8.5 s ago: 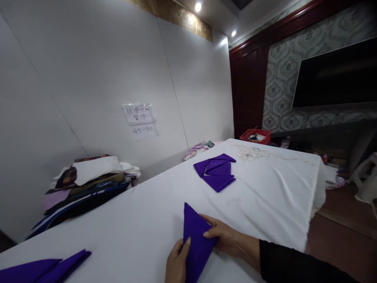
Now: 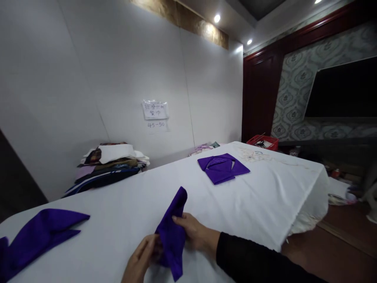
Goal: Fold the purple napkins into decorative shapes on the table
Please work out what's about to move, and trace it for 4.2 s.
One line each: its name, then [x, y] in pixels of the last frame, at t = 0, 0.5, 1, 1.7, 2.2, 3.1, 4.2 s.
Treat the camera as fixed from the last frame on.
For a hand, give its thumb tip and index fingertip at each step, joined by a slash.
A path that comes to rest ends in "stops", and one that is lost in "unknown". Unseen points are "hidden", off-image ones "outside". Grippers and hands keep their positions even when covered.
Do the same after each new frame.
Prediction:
purple cloth napkin: [173, 233] [170, 236] [161, 236] [164, 242] [150, 246] [161, 230] [134, 209]
right hand: [175, 218]/[170, 222] [173, 221]/[168, 230] [183, 203]/[173, 218] [183, 210]/[186, 197] [179, 221]/[180, 202] [206, 181]/[207, 167] [202, 133]/[208, 124]

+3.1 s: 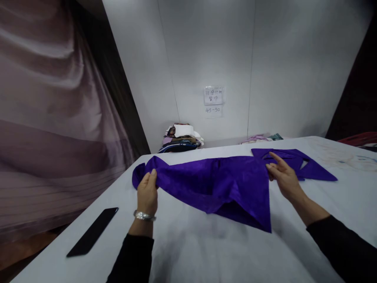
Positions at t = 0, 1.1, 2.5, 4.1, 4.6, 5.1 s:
purple cloth napkin: [221, 187] [204, 166] [214, 214] [209, 194] [210, 195] [212, 196]
right hand: [266, 166]/[268, 153] [277, 112]/[287, 102] [284, 223]/[273, 211] [241, 165]/[240, 165] [237, 172]/[236, 167] [235, 172]/[235, 168]

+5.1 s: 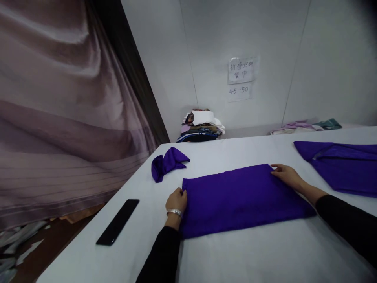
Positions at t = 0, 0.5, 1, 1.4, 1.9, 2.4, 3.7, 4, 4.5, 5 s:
purple cloth napkin: [239, 200] [228, 200] [228, 199] [229, 199] [225, 198] [226, 195] [234, 199] [235, 197] [229, 199] [225, 201]
left hand: [185, 190]/[185, 195] [185, 189]/[184, 193] [185, 188]/[184, 193] [185, 187]/[182, 189] [216, 200]/[207, 188] [215, 198]/[206, 186] [189, 214]/[179, 202] [207, 194]/[197, 184] [194, 188]/[185, 180] [195, 187]/[186, 180]
right hand: [272, 173]/[270, 167] [273, 171]/[269, 165] [273, 170]/[270, 164] [267, 173]/[262, 163] [227, 191]/[225, 178] [240, 207]/[235, 188] [284, 201]/[279, 187] [283, 201]/[280, 186] [274, 198]/[273, 182] [220, 183]/[220, 172]

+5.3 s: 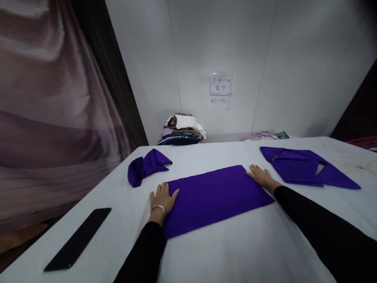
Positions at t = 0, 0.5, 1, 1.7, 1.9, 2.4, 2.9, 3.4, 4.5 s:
purple cloth napkin: [211, 198] [212, 196] [213, 197] [239, 186] [242, 188] [238, 187] [238, 187] [236, 189] [233, 185]
left hand: [177, 189]/[167, 184] [173, 197]/[166, 191] [171, 201]/[168, 199] [244, 161]/[238, 158] [242, 180]/[238, 174] [235, 202]/[226, 188] [235, 201]/[225, 189] [230, 190]/[221, 180] [225, 184]/[214, 176]
right hand: [247, 172]/[249, 167] [226, 200]/[222, 185] [227, 199]/[222, 186] [256, 168]/[243, 169] [256, 168]/[245, 170] [256, 180]/[252, 171] [258, 182]/[256, 172] [243, 183]/[239, 173] [237, 197]/[231, 183]

